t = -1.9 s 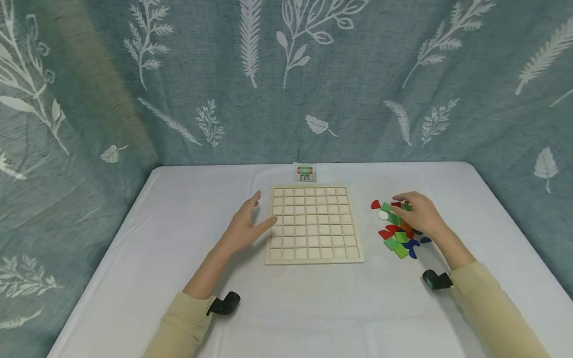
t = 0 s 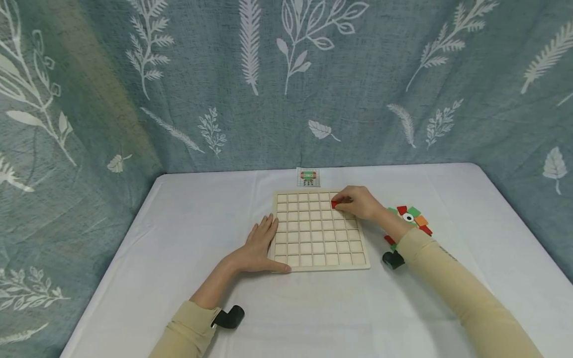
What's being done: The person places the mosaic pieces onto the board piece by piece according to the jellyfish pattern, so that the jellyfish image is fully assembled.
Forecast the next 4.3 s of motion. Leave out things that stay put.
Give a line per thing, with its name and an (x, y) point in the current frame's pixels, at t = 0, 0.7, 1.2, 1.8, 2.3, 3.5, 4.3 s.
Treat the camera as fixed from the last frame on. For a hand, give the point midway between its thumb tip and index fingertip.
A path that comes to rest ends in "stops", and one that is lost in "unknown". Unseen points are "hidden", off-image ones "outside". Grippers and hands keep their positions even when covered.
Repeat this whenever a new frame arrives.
green square tile: (392, 211) (392, 211) (387, 209) (325, 205) stops
green square tile: (400, 223) (400, 223) (400, 223) hidden hidden (379, 211) (314, 205)
right hand: (321, 203) (377, 205) (372, 207) (315, 205) (327, 198) (366, 213) (304, 207)

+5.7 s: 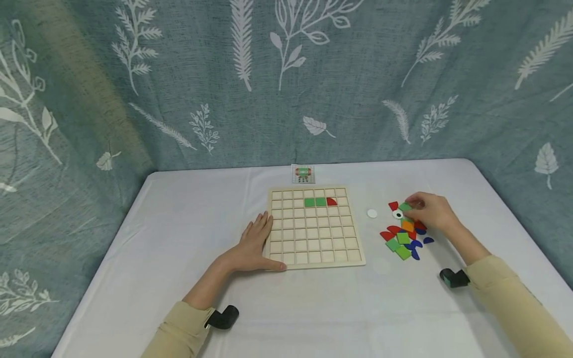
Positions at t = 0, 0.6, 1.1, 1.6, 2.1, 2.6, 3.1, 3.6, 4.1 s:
green square tile: (406, 207) (310, 203) (297, 202) stops
red quarter-circle tile: (393, 206) (393, 206) (393, 206) (385, 204) (379, 202) (377, 203) (374, 205) (311, 201) (286, 205)
right hand: (389, 206) (304, 205) (286, 205) (347, 196) (367, 203) (361, 203) (359, 203) (302, 203) (277, 206)

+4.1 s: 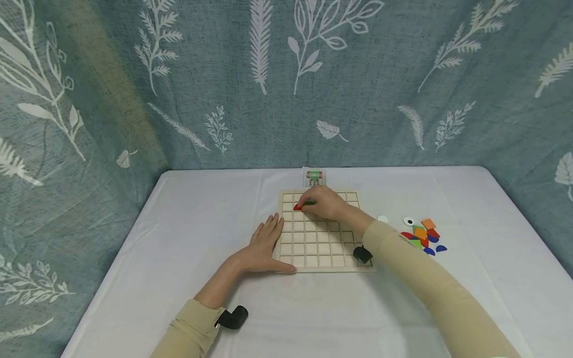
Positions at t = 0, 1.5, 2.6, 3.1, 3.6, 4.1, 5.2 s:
orange square tile: (420, 234) (420, 231) (344, 214) stops
red quarter-circle tile: (407, 235) (407, 235) (407, 235) (407, 235) (407, 235) hidden (392, 227)
right hand: (288, 208) (403, 229) (332, 214) (377, 220) (382, 227) (380, 228) (374, 228)

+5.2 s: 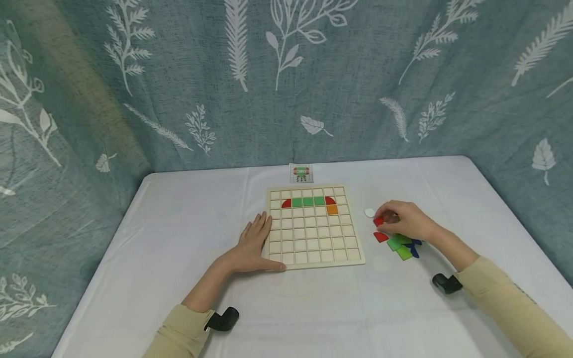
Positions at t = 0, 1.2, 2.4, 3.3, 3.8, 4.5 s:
red quarter-circle tile: (379, 221) (333, 219) stops
green square tile: hidden hidden (346, 219) (322, 221) stops
green square tile: (395, 244) (395, 244) (395, 244) (395, 244) (392, 241) (338, 229)
right hand: (361, 222) (347, 209) (337, 221) (347, 222) (374, 240) (328, 230)

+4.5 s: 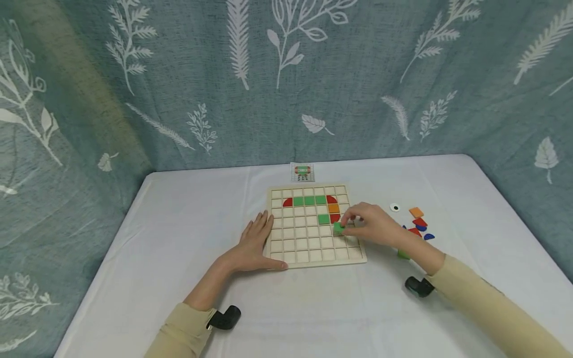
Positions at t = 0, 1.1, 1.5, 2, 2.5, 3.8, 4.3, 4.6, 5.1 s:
green square tile: (339, 228) (312, 220) stops
light green square tile: (404, 256) (404, 256) (405, 251) (392, 249) (313, 223) (300, 221) stops
red quarter-circle tile: (378, 233) (378, 233) (378, 233) (378, 233) (378, 233) (378, 233) (371, 232) (367, 229) (336, 221)
right hand: (330, 229) (364, 235) (389, 252) (380, 249) (306, 223) (360, 220) (355, 229) (354, 229) (324, 222)

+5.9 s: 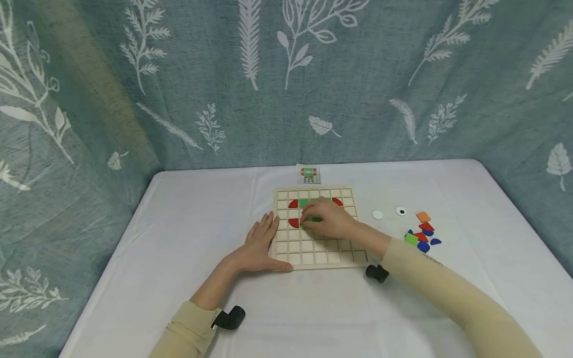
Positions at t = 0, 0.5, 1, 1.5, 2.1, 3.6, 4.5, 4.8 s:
orange square tile: (423, 217) (418, 216) (413, 215) (340, 210) (292, 212) stops
round white eye tile: (377, 214) (377, 214) (377, 214) (377, 214) (377, 214) (376, 211) (353, 219) (352, 216)
right hand: (292, 223) (391, 210) (398, 213) (332, 211) (282, 215) (365, 206) (327, 207) (334, 216)

